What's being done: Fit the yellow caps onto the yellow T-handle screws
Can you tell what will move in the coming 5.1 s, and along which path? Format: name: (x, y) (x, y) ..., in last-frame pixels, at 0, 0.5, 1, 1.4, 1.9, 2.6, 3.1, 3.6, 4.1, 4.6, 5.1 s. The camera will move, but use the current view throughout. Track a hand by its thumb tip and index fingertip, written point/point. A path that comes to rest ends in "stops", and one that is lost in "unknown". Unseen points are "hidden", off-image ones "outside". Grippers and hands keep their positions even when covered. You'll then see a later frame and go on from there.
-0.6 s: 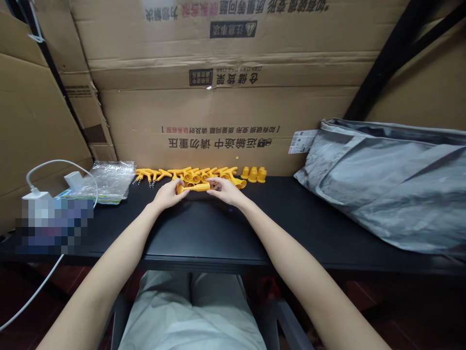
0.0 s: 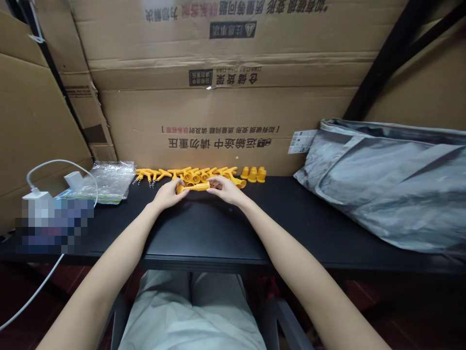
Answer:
yellow T-handle screw: (184, 188) (184, 188) (185, 187) (209, 156) (216, 168) hidden hidden hidden hidden hidden hidden
yellow plastic cap: (203, 186) (204, 187) (204, 185) (223, 164) hidden hidden hidden hidden hidden hidden hidden
yellow T-handle screw: hidden hidden hidden hidden hidden hidden hidden hidden (151, 176) (148, 177) (159, 193)
yellow plastic cap: hidden hidden hidden hidden hidden hidden hidden hidden (257, 172) (258, 174) (254, 162)
left hand: (188, 191)/(184, 188) (189, 191)/(184, 188) (189, 191)/(185, 181) (186, 191)/(185, 175) (186, 192)/(187, 189) (185, 194)/(187, 193) (185, 195)/(188, 194) (166, 187)/(166, 182) (156, 187)/(158, 185) (151, 179)/(153, 177) (169, 176)/(169, 177)
right hand: (207, 190)/(205, 182) (207, 190)/(204, 183) (206, 188)/(207, 181) (220, 168)/(223, 160) (221, 183)/(208, 174) (260, 181)/(264, 168) (249, 182)/(247, 179) (249, 182)/(248, 181) (252, 181)/(251, 176) (252, 181)/(252, 176) (249, 171)/(248, 162)

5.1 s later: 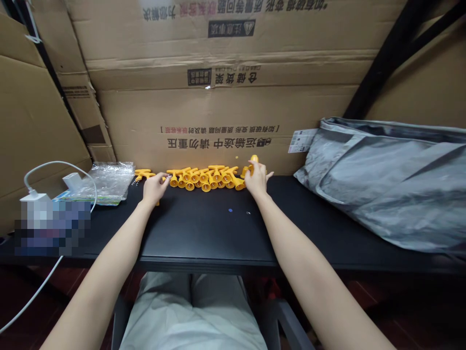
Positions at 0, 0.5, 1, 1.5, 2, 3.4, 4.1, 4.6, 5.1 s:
yellow T-handle screw: (158, 193) (176, 196) (176, 197) (179, 196) (179, 194) (183, 191) stops
yellow plastic cap: (253, 161) (220, 168) (204, 190) (206, 190) (207, 189) (203, 187) stops
left hand: (169, 177)/(168, 178) (184, 190)/(183, 190) (170, 201)/(172, 197) (175, 199)/(177, 196) (176, 197)/(178, 194) (182, 195)/(183, 189) (181, 193)/(182, 187) (186, 191)/(182, 187) (187, 191)/(182, 189)
right hand: (248, 171)/(248, 161) (219, 174)/(220, 166) (208, 196)/(205, 188) (212, 195)/(207, 187) (211, 194)/(206, 187) (204, 182)/(205, 187) (204, 181)/(203, 183) (203, 190)/(201, 179) (203, 190)/(202, 181)

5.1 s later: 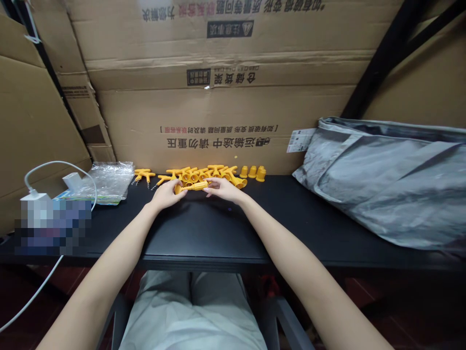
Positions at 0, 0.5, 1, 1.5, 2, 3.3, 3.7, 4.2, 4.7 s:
yellow T-handle screw: (182, 189) (182, 189) (182, 191) (191, 168) (214, 159) hidden hidden hidden hidden
yellow plastic cap: (202, 185) (201, 186) (201, 188) (208, 171) (222, 170) hidden hidden hidden hidden
yellow T-handle screw: (164, 178) (164, 178) (164, 178) (164, 178) (164, 178) (160, 181) (169, 191) (171, 193) (171, 181)
yellow plastic cap: hidden hidden hidden hidden hidden hidden hidden (269, 173) (234, 161)
left hand: (186, 191)/(182, 188) (187, 191)/(182, 189) (187, 193)/(182, 190) (185, 190)/(180, 172) (183, 194)/(184, 191) (168, 191)/(166, 191) (171, 189)/(174, 191) (163, 196)/(170, 192) (169, 186)/(171, 184)
right hand: (203, 190)/(201, 181) (202, 191)/(201, 182) (202, 192)/(201, 184) (209, 179)/(211, 168) (222, 174)/(219, 164) (256, 182)/(254, 177) (256, 182)/(254, 177) (259, 178)/(261, 174) (229, 168)/(236, 160)

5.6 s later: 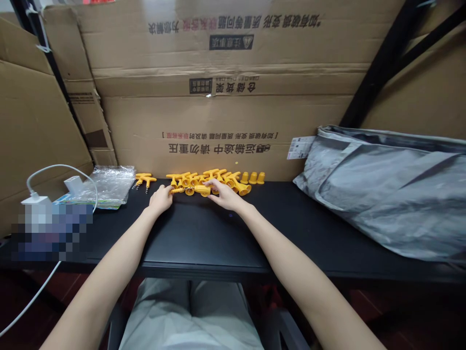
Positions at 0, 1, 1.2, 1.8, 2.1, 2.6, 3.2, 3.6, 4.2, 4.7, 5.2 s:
left hand: (172, 193)/(174, 189) (183, 195)/(184, 189) (181, 193)/(184, 189) (181, 195)/(183, 190) (180, 194)/(183, 189) (183, 192)/(184, 186) (187, 192)/(185, 188) stops
right hand: (208, 195)/(204, 188) (207, 195)/(200, 186) (208, 193)/(201, 185) (207, 193)/(199, 186) (204, 194)/(200, 185) (205, 183)/(207, 195) (203, 188)/(208, 193) (204, 190)/(206, 191) (203, 189)/(208, 191) (204, 186)/(208, 192) (203, 190)/(207, 190)

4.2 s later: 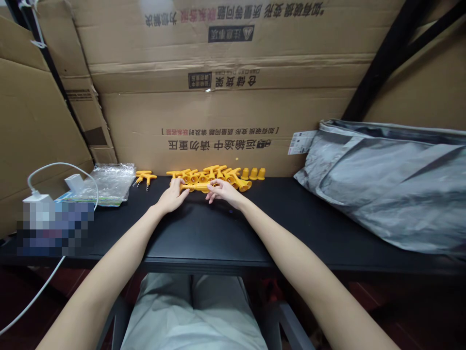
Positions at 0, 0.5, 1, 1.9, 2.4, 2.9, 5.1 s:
yellow T-handle screw: (149, 177) (149, 177) (149, 177) (149, 177) (149, 177) (149, 177) (151, 191)
left hand: (188, 189)/(185, 185) (187, 189)/(185, 186) (187, 190)/(185, 186) (189, 191)/(186, 186) (189, 191)/(186, 187) (189, 192)/(186, 187) (177, 194)/(177, 193)
right hand: (204, 185)/(209, 187) (205, 182)/(208, 188) (203, 186)/(207, 186) (205, 178)/(209, 190) (205, 178)/(208, 191) (206, 179)/(208, 192) (270, 185)/(266, 183)

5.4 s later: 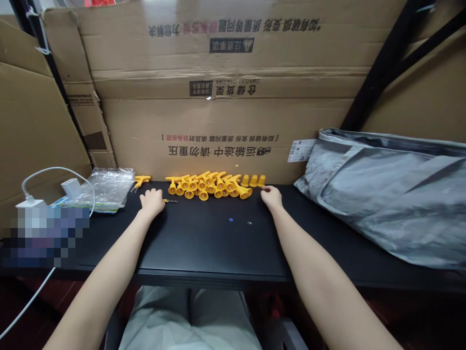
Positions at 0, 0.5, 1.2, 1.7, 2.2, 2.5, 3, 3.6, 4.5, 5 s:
yellow T-handle screw: (163, 200) (161, 188) (171, 189) (176, 193) (178, 195) stops
yellow plastic cap: (245, 181) (249, 177) (255, 170) (215, 184) (210, 192) (202, 196) stops
left hand: (160, 200)/(163, 197) (157, 194)/(159, 189) (173, 192)/(172, 188) (178, 198)/(177, 190) (177, 199)/(178, 192) (180, 200)/(181, 193) stops

